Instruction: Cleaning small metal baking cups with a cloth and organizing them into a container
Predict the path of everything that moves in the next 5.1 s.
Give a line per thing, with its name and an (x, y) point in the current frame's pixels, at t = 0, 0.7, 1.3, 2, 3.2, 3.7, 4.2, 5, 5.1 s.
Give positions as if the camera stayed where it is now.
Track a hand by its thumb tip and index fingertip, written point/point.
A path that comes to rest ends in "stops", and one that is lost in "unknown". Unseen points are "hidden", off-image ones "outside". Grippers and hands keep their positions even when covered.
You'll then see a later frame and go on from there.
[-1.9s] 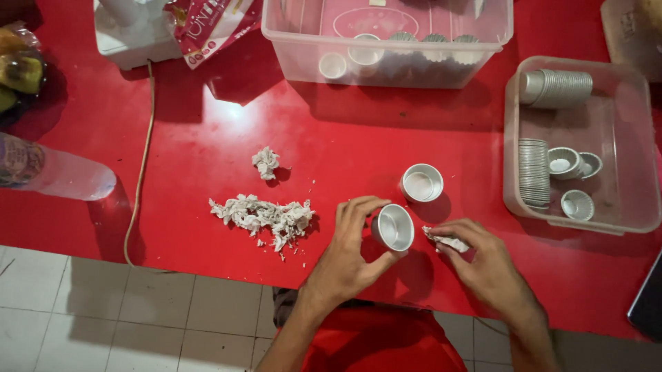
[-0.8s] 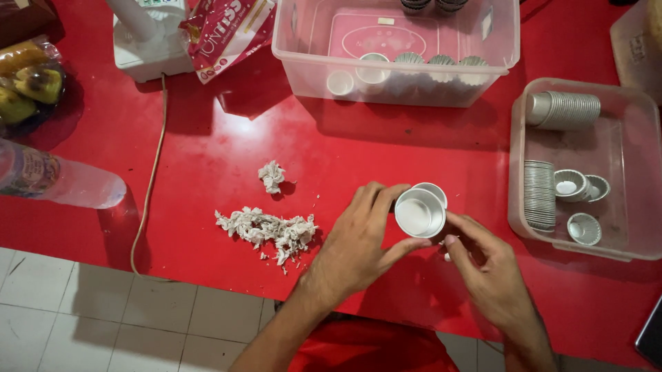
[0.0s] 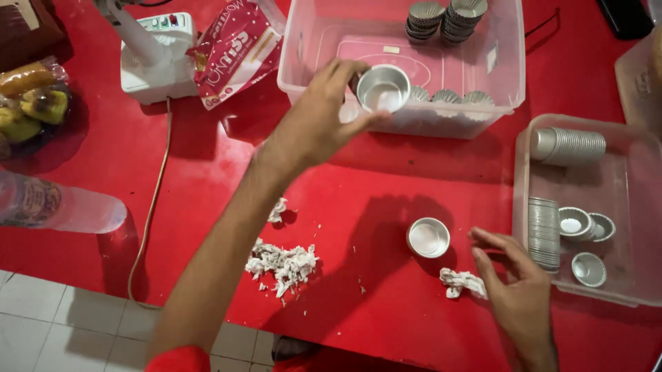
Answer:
small smooth metal baking cup: (428, 237) (428, 237) (428, 237) (428, 237) (438, 242) (437, 233) (442, 249) (438, 257) (438, 258)
crumpled white wiping cloth: (462, 283) (462, 283) (462, 283) (462, 283) (448, 259) (447, 261) (455, 264) (454, 274) (455, 276)
short stack of smooth metal cups: (427, 239) (427, 239) (427, 239) (427, 239) hidden (441, 240) (449, 255) (448, 268) (448, 269)
left hand: (387, 118)/(373, 73) (369, 99)/(378, 82) (366, 99)/(376, 73) (430, 245)/(427, 208) (419, 248)/(430, 225) (422, 249)/(429, 220) (433, 278)/(438, 236) (426, 285)/(433, 242) (424, 285)/(433, 241)
right hand: (474, 252)/(472, 228) (482, 263)/(481, 244) (485, 266)/(484, 246) (443, 272)/(467, 233) (428, 267)/(438, 231) (427, 264)/(447, 215) (429, 268)/(451, 228) (425, 276)/(444, 237) (427, 277)/(444, 238)

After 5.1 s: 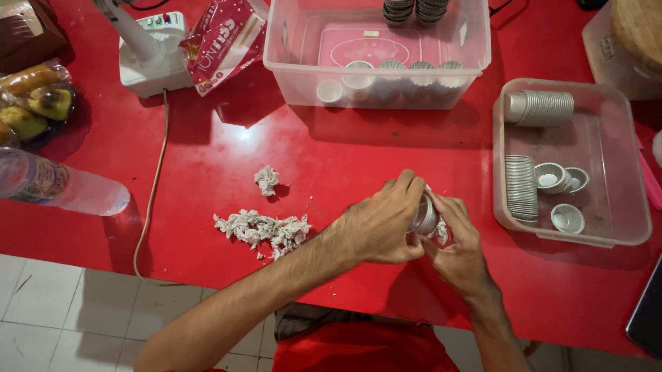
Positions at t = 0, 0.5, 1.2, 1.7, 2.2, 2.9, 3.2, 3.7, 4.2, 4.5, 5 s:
small smooth metal baking cup: (422, 212) (414, 210) (405, 183) (366, 205) (360, 223) (380, 236) (359, 237) (367, 236) (375, 237) (378, 231) (370, 233)
crumpled white wiping cloth: (441, 230) (442, 233) (439, 223) (434, 217) (431, 230) (393, 240) (362, 240) (373, 230) (377, 238) (386, 248) (388, 258)
short stack of smooth metal cups: (429, 215) (433, 215) (430, 198) (415, 193) (411, 197) stops
left hand: (411, 238)/(417, 198) (419, 233)/(417, 192) (408, 210)/(408, 157) (366, 230)/(355, 184) (357, 241)/(352, 205) (382, 255)/(376, 221) (363, 256)/(365, 220) (376, 262)/(366, 208) (379, 254)/(375, 215) (377, 249)/(370, 207) (358, 247)/(378, 219)
right hand: (414, 233)/(427, 193) (413, 239)/(439, 189) (408, 222)/(439, 175) (400, 214)/(429, 175) (435, 240)/(440, 217) (407, 247)/(403, 236) (375, 258)/(365, 232) (382, 236)/(375, 223) (391, 247)/(379, 240) (399, 255)/(390, 248) (394, 258)/(396, 260)

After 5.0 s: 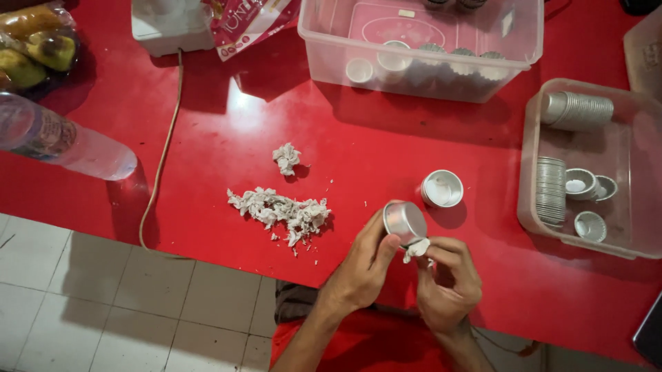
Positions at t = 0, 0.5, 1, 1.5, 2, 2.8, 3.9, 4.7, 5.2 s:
small smooth metal baking cup: (404, 222) (402, 229) (419, 235) (414, 235) (410, 233) (402, 223) (410, 221) (405, 233) (416, 245)
crumpled white wiping cloth: (417, 249) (431, 239) (441, 224) (436, 241) (422, 257) (427, 244) (422, 256) (428, 259) (448, 240)
left hand: (394, 235)/(409, 208) (387, 236)/(404, 210) (408, 237)/(426, 229) (404, 232)/(426, 237) (395, 228)/(418, 245) (385, 223)/(422, 232) (393, 228)/(413, 226) (378, 223)/(403, 224) (391, 230)/(406, 255)
right hand: (419, 249)/(423, 251) (428, 242)/(429, 239) (440, 220)/(436, 217) (436, 239)/(439, 241) (427, 255)/(424, 258) (426, 244)/(428, 240) (426, 254)/(410, 231) (426, 260)/(425, 261) (444, 237)/(437, 224)

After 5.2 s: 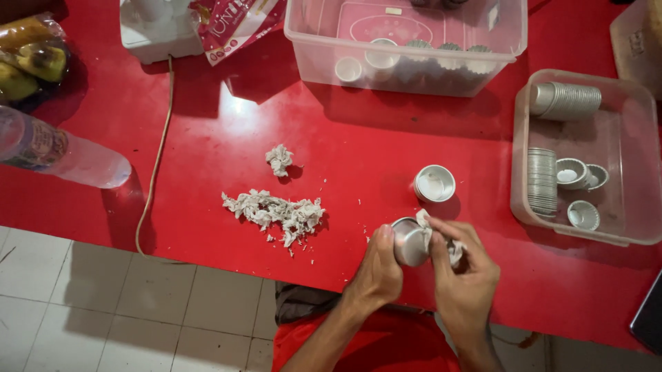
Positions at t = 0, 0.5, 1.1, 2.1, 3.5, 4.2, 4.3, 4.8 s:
small smooth metal baking cup: (410, 242) (419, 234) (408, 229) (417, 230) (398, 236) (406, 243) (407, 239) (409, 244)
crumpled white wiping cloth: (439, 236) (453, 246) (427, 266) (437, 264) (455, 270) (440, 261) (440, 258) (438, 265)
left hand: (383, 228)/(401, 252) (407, 241)/(425, 222) (405, 245)/(411, 221) (418, 250)/(410, 213) (368, 224)/(428, 231) (383, 232)/(429, 226) (384, 230)/(403, 201) (423, 264)/(415, 220)
right hand: (434, 233)/(428, 220) (447, 248)/(450, 232) (412, 269)/(414, 263) (429, 257)/(425, 252) (453, 274)/(451, 262) (433, 264)/(433, 255) (432, 261)/(434, 252) (433, 268)/(433, 260)

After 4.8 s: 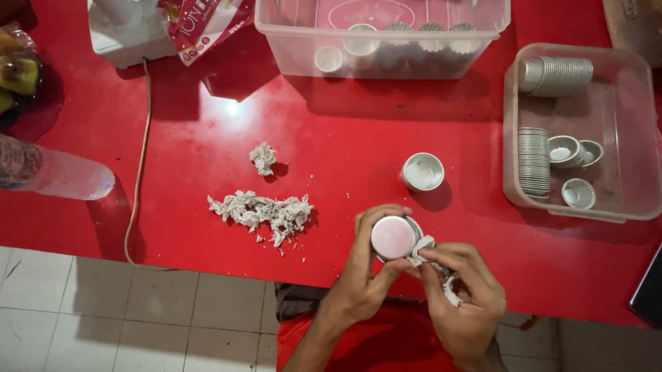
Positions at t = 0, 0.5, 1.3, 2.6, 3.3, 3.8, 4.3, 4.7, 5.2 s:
small smooth metal baking cup: (395, 238) (394, 256) (401, 262) (417, 246) (406, 250) (397, 246) (412, 255) (410, 249) (436, 251)
crumpled white wiping cloth: (428, 256) (474, 207) (449, 280) (458, 259) (442, 262) (455, 261) (476, 208) (444, 241) (474, 245)
left hand: (410, 257)/(401, 212) (397, 286)/(406, 230) (401, 289)/(398, 235) (382, 253)/(369, 215) (413, 275)/(398, 226) (405, 271)/(386, 219) (415, 283)/(403, 229) (407, 267)/(385, 265) (309, 241)/(287, 228)
right hand: (423, 260)/(422, 251) (463, 204)/(472, 195) (437, 286)/(435, 270) (442, 265)/(453, 249) (441, 264)/(437, 254) (452, 264)/(452, 256) (467, 205)/(470, 196) (424, 253)/(431, 225) (448, 265)/(457, 229)

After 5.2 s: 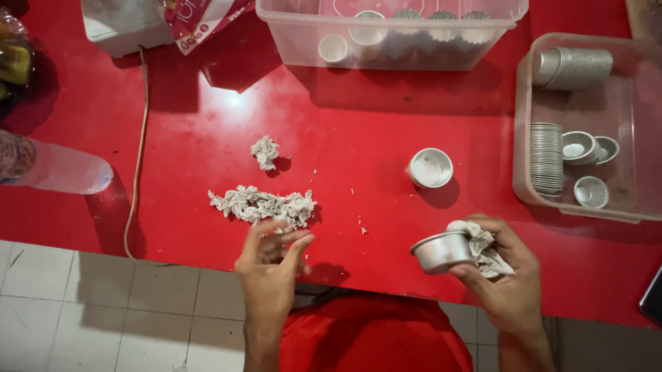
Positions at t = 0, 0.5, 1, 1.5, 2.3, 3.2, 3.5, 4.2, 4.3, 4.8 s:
small smooth metal baking cup: (442, 251) (416, 263) (385, 255) (382, 264) (376, 260) (379, 258) (366, 256) (375, 260) (376, 264) (375, 254)
crumpled white wiping cloth: (481, 246) (452, 255) (411, 270) (406, 267) hidden (402, 275) (482, 236) (412, 279) (403, 285) (408, 262)
left hand: (311, 239)/(288, 226) (363, 276)/(381, 240) (366, 264)/(385, 220) (364, 251)/(389, 255) (351, 238)/(384, 252) (364, 252)/(383, 243) (333, 244)/(365, 240) (383, 257)/(379, 240) (360, 259)/(379, 241) (349, 246)/(379, 235)
right hand: (454, 266)/(463, 229) (425, 278)/(432, 238) (425, 274)/(409, 254) (390, 259)/(385, 255) (388, 259)/(381, 251) (381, 268)/(368, 267) (488, 222)/(476, 219) (392, 272)/(390, 251) (387, 286)/(378, 265) (390, 253)/(395, 248)

